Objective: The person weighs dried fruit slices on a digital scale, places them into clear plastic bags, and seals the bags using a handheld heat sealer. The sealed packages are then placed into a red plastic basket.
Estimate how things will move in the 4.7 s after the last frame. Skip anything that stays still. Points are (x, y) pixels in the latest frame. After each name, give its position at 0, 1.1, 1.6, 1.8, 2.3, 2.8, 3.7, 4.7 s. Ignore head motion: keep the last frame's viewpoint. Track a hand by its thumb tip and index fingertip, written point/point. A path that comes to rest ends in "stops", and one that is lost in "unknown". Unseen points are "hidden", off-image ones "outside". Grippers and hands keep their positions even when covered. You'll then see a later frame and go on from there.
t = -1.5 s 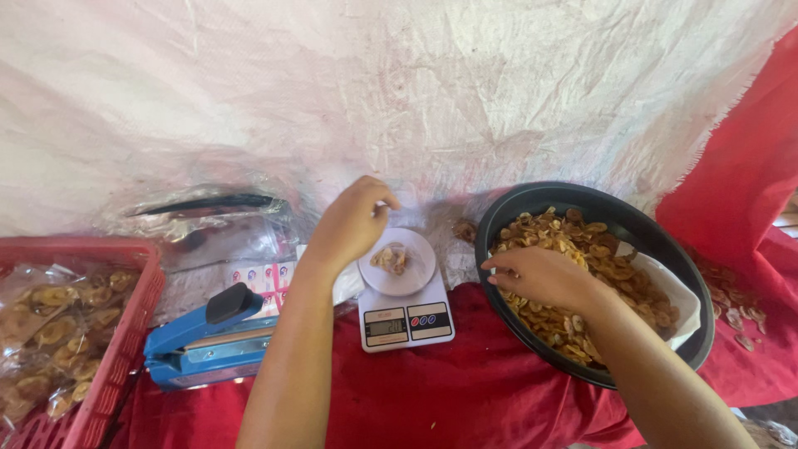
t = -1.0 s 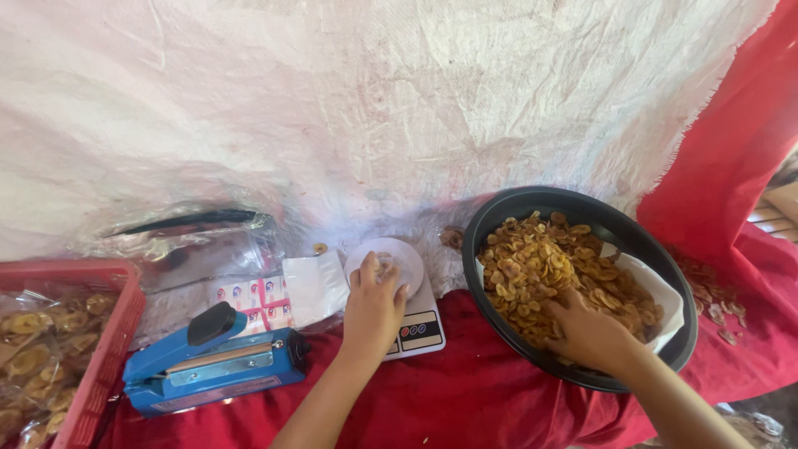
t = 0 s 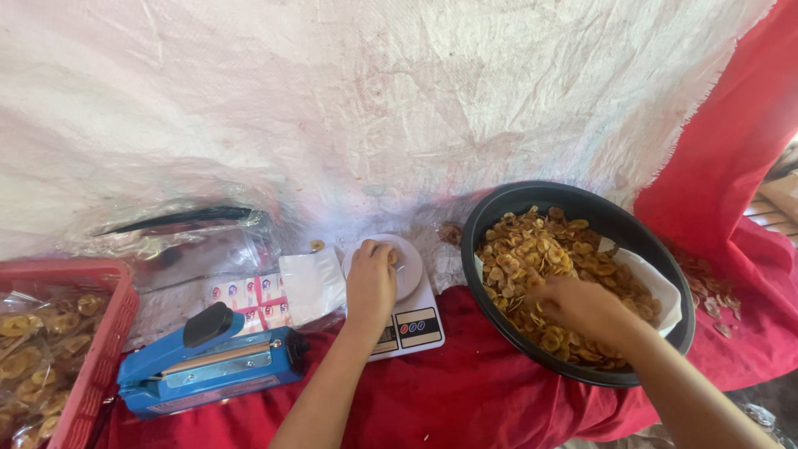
clear plastic bag of dried fruit slices: (393, 258) (395, 275) (397, 271) (396, 264) (396, 273) (398, 273) (383, 280) (382, 280)
left hand: (387, 266)/(394, 256) (391, 265)/(399, 242) (391, 263)/(397, 245) (387, 260)/(393, 237) (391, 280)/(399, 277) (389, 275)/(399, 268) (376, 281)/(387, 278) (368, 277)/(375, 272)
right hand: (543, 307)/(525, 296) (486, 278)/(484, 271) (403, 253)/(392, 248) (413, 245)/(403, 234) (555, 322)/(537, 302) (521, 296)/(514, 288) (497, 265)/(487, 254) (439, 330)/(428, 324)

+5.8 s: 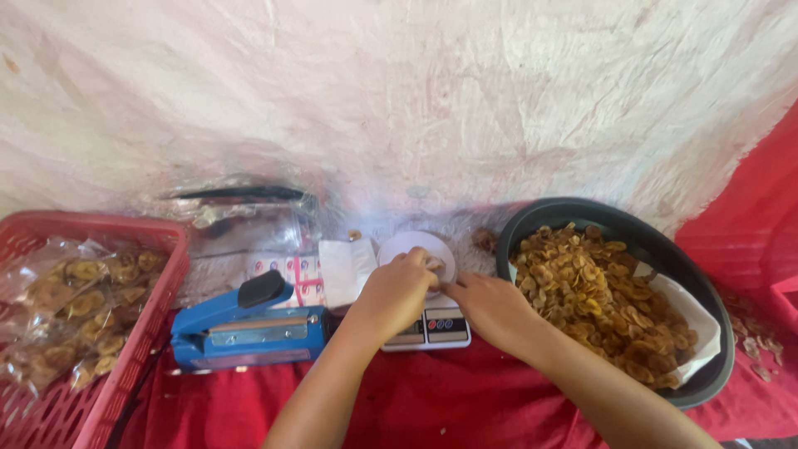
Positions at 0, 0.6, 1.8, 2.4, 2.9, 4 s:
clear plastic bag of dried fruit slices: (434, 271) (441, 280) (424, 240) (413, 261) stops
left hand: (422, 289)/(434, 289) (406, 267)/(409, 273) (401, 259)/(417, 251) (400, 298)/(418, 288) (401, 279)/(412, 269) (401, 282)/(412, 273)
right hand: (466, 302)/(439, 284) (474, 264)/(472, 261) (544, 270)/(536, 254) (528, 298)/(518, 283) (594, 299)/(586, 289) (585, 272)/(581, 267)

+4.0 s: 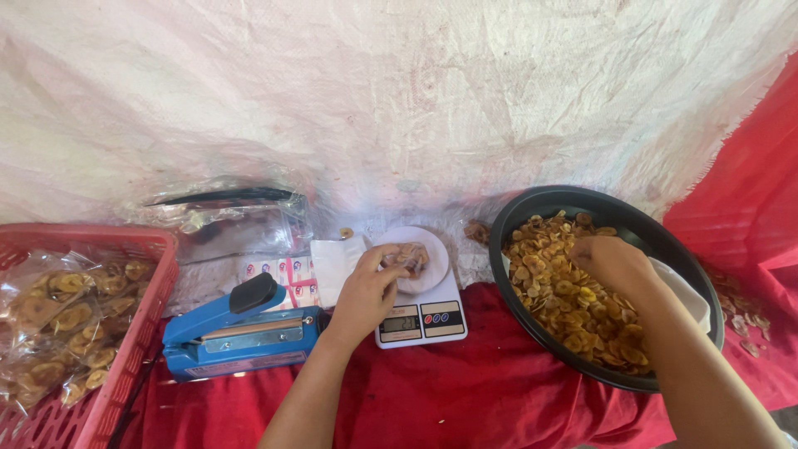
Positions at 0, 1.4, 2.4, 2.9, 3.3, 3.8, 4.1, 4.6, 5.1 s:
clear plastic bag of dried fruit slices: (408, 259) (406, 259) (410, 261) (409, 258) (408, 255) (423, 292) (418, 280) (432, 264) (425, 262)
left hand: (395, 282)/(406, 272) (387, 281)/(397, 276) (387, 284)/(397, 275) (395, 290)/(405, 283) (389, 283)/(398, 266) (398, 289)/(392, 282) (401, 280)/(390, 274) (417, 266)/(403, 260) (406, 272)/(397, 271)
right hand: (580, 262)/(576, 257) (462, 304)/(459, 298) (449, 305)/(448, 295) (464, 316)/(449, 298) (443, 294)/(434, 271) (452, 277)/(458, 280) (452, 261)/(449, 255) (450, 222)/(443, 192) (438, 224)/(432, 206)

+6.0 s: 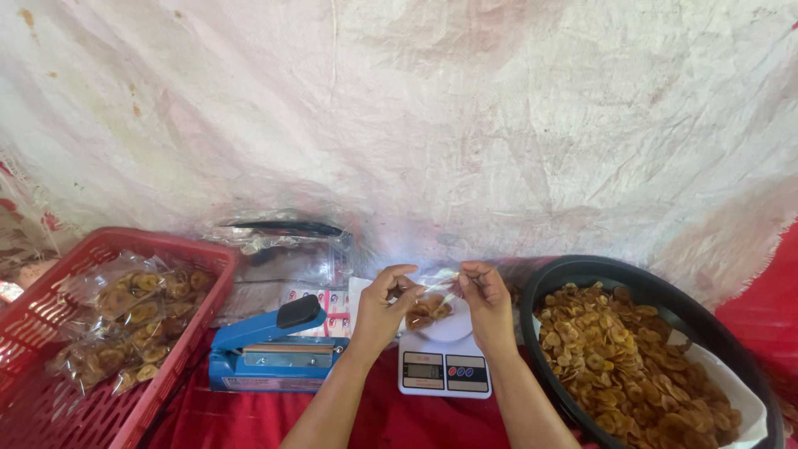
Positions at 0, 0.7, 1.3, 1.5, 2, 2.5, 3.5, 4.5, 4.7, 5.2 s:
clear plastic bag of dried fruit slices: (431, 302) (425, 313) (425, 321) (431, 321) (424, 317) (436, 306) (416, 304) hidden hidden hidden
left hand: (420, 292)/(416, 271) (426, 303)/(430, 301) (430, 307)/(434, 311) (428, 302)/(435, 306) (408, 288)/(424, 288) (397, 276)/(403, 265) (403, 281)/(413, 278) (301, 373)/(306, 355) (258, 387)/(255, 364) (267, 384)/(264, 365)
right hand: (462, 280)/(462, 267) (438, 298)/(442, 276) (444, 294)/(447, 283) (460, 281)/(457, 277) (460, 285)/(455, 272) (457, 286)/(452, 280) (445, 288)/(442, 272) (333, 276)/(325, 271) (285, 351)/(269, 333) (295, 382)/(271, 373)

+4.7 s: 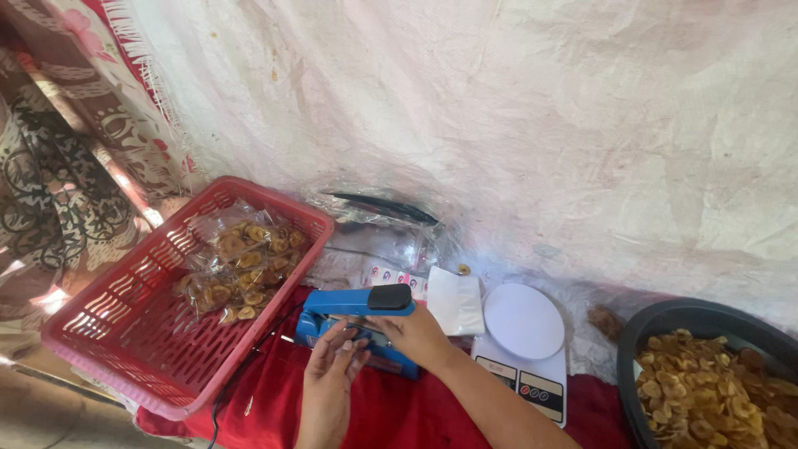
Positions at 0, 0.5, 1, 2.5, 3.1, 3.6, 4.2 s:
clear plastic bag of dried fruit slices: hidden hidden hidden (364, 300) (363, 298) (365, 301) (368, 332)
left hand: (347, 345)/(346, 322) (354, 344)/(352, 325) (356, 342)/(350, 327) (362, 343)/(347, 327) (364, 341)/(345, 324) (362, 338)/(349, 327) (364, 334)/(351, 323)
right hand: (378, 319)/(367, 297) (383, 352)/(362, 336) (374, 337)/(357, 309) (392, 330)/(382, 305) (395, 332)/(384, 306) (398, 338)/(385, 310) (384, 321)/(372, 296)

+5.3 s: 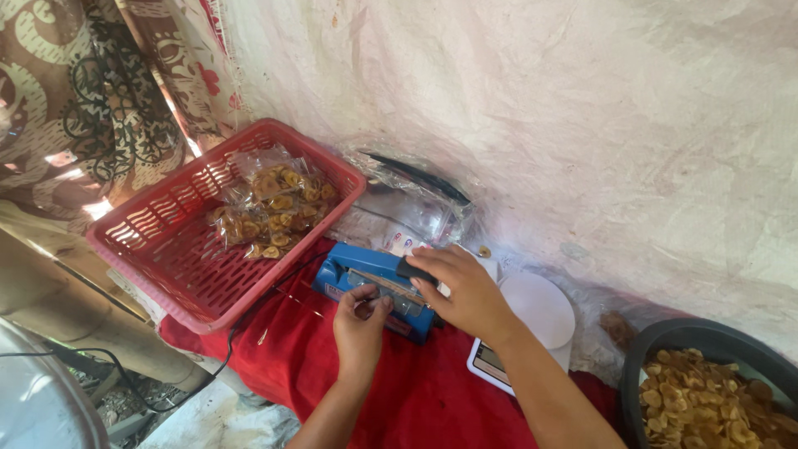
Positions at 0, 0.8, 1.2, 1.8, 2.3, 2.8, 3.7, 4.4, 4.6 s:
clear plastic bag of dried fruit slices: (388, 291) (388, 288) (386, 265) (391, 267) (389, 270) (392, 268) (439, 300) (542, 317) (537, 318)
left hand: (385, 299)/(374, 289) (382, 291)/(374, 283) (381, 290)/(374, 283) (375, 293)/(367, 284) (384, 296)/(391, 302) (388, 295)/(393, 302) (430, 286)/(437, 296) (540, 293)/(540, 289) (531, 291)/(533, 294)
right hand: (416, 283)/(412, 259) (414, 283)/(411, 260) (417, 297)/(415, 271) (420, 302)/(417, 276) (422, 305)/(422, 280) (424, 305)/(423, 279) (455, 311)/(458, 261) (578, 296)/(554, 291) (582, 294)/(553, 295)

